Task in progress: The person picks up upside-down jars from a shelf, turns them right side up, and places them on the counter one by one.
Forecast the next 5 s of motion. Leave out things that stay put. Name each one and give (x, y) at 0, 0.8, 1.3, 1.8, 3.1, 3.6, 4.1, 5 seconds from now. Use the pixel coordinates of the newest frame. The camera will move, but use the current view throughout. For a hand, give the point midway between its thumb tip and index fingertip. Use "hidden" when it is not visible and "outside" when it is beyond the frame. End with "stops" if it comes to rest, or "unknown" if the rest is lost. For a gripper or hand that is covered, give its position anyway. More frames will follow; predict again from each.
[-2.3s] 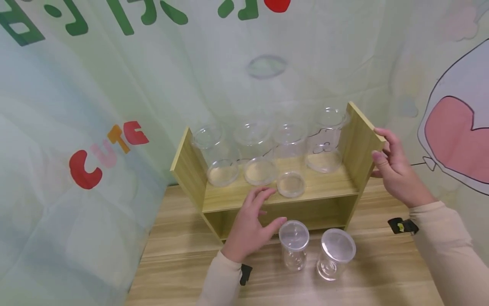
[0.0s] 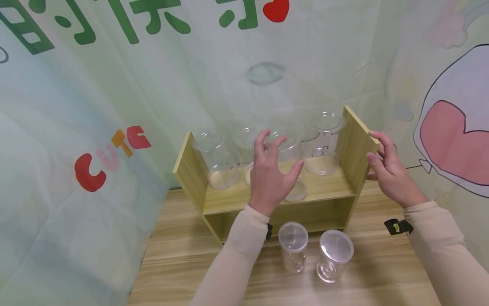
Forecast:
tall narrow clear plastic jar with lid: (290, 166) (287, 175) (289, 182) (293, 191) (288, 205) (290, 208) (286, 212) (284, 213)
left hand: (285, 150) (271, 155) (264, 161) (259, 170) (248, 187) (248, 190) (245, 194) (242, 198)
right hand: (358, 143) (357, 144) (357, 143) (357, 143) (357, 143) (359, 145) (360, 169) (312, 223)

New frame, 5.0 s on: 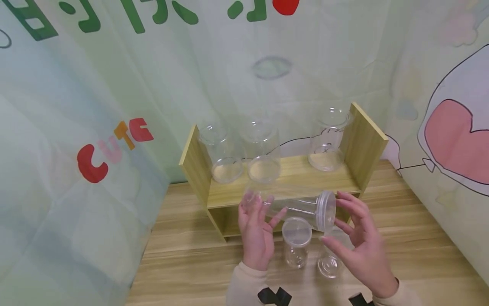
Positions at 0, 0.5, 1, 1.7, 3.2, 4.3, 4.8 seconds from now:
tall narrow clear plastic jar with lid: (290, 208) (295, 212) (313, 207) (361, 190) (386, 209) (360, 224) (359, 229)
left hand: (248, 193) (253, 197) (266, 199) (265, 203) (258, 206) (252, 206) (229, 194)
right hand: (320, 218) (321, 217) (338, 215) (394, 202) (397, 210) (362, 222) (357, 226)

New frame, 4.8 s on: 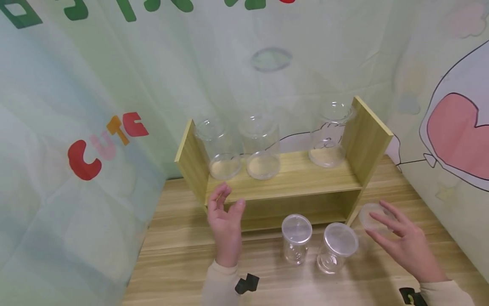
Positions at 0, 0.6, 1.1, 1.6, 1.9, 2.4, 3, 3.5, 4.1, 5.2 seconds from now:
tall narrow clear plastic jar with lid: (361, 229) (361, 232) (360, 234) (360, 235) stops
left hand: (227, 192) (186, 170) (181, 160) (179, 165) stops
right hand: (357, 223) (354, 227) (353, 226) (352, 227) (353, 227) (358, 217) (319, 195) (278, 171) (258, 149) (241, 142)

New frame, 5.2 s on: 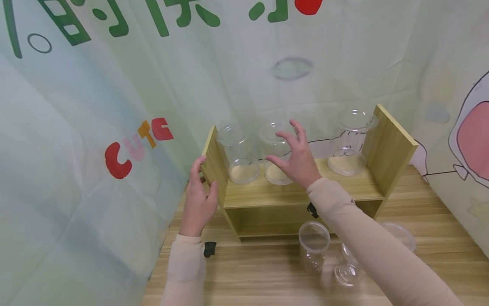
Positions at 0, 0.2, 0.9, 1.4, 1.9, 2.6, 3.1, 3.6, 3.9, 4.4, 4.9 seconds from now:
wide clear plastic jar with lid: (279, 153) (279, 153) (289, 154) (294, 159) (295, 167) (301, 180) (303, 192) (298, 202) (297, 211) (294, 221) (291, 225)
right hand: (262, 147) (264, 146) (279, 145) (289, 144) (301, 145) (316, 159) (317, 169) (313, 178) (313, 185) (312, 197) (307, 201)

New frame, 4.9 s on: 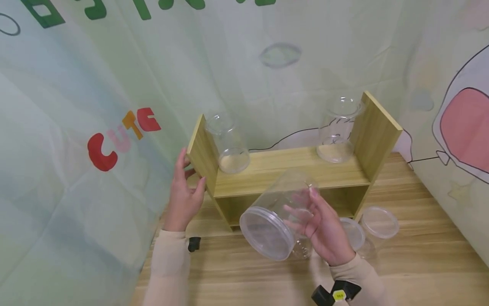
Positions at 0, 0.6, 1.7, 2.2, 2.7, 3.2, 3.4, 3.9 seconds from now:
wide clear plastic jar with lid: (280, 214) (279, 215) (274, 222) (271, 224) (260, 221) (250, 220) (247, 221) (242, 224)
left hand: (188, 164) (207, 197) (261, 243) (259, 242) (248, 236) (238, 232) (236, 231) (229, 231)
right hand: (296, 190) (296, 191) (291, 196) (287, 199) (288, 197) (316, 179) (334, 169) (368, 151)

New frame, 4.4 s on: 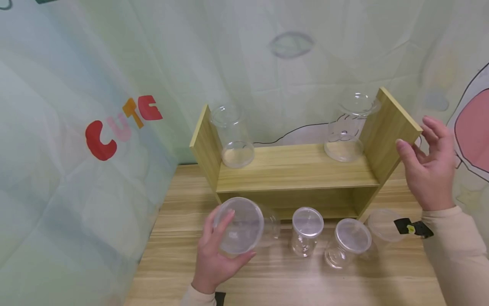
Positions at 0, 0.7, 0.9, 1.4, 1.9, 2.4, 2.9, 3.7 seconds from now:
wide clear plastic jar with lid: (247, 225) (254, 234) (256, 235) (259, 236) (261, 235) stops
left hand: (236, 231) (247, 233) (250, 233) (254, 234) (255, 232) (255, 233) (254, 233) (228, 199)

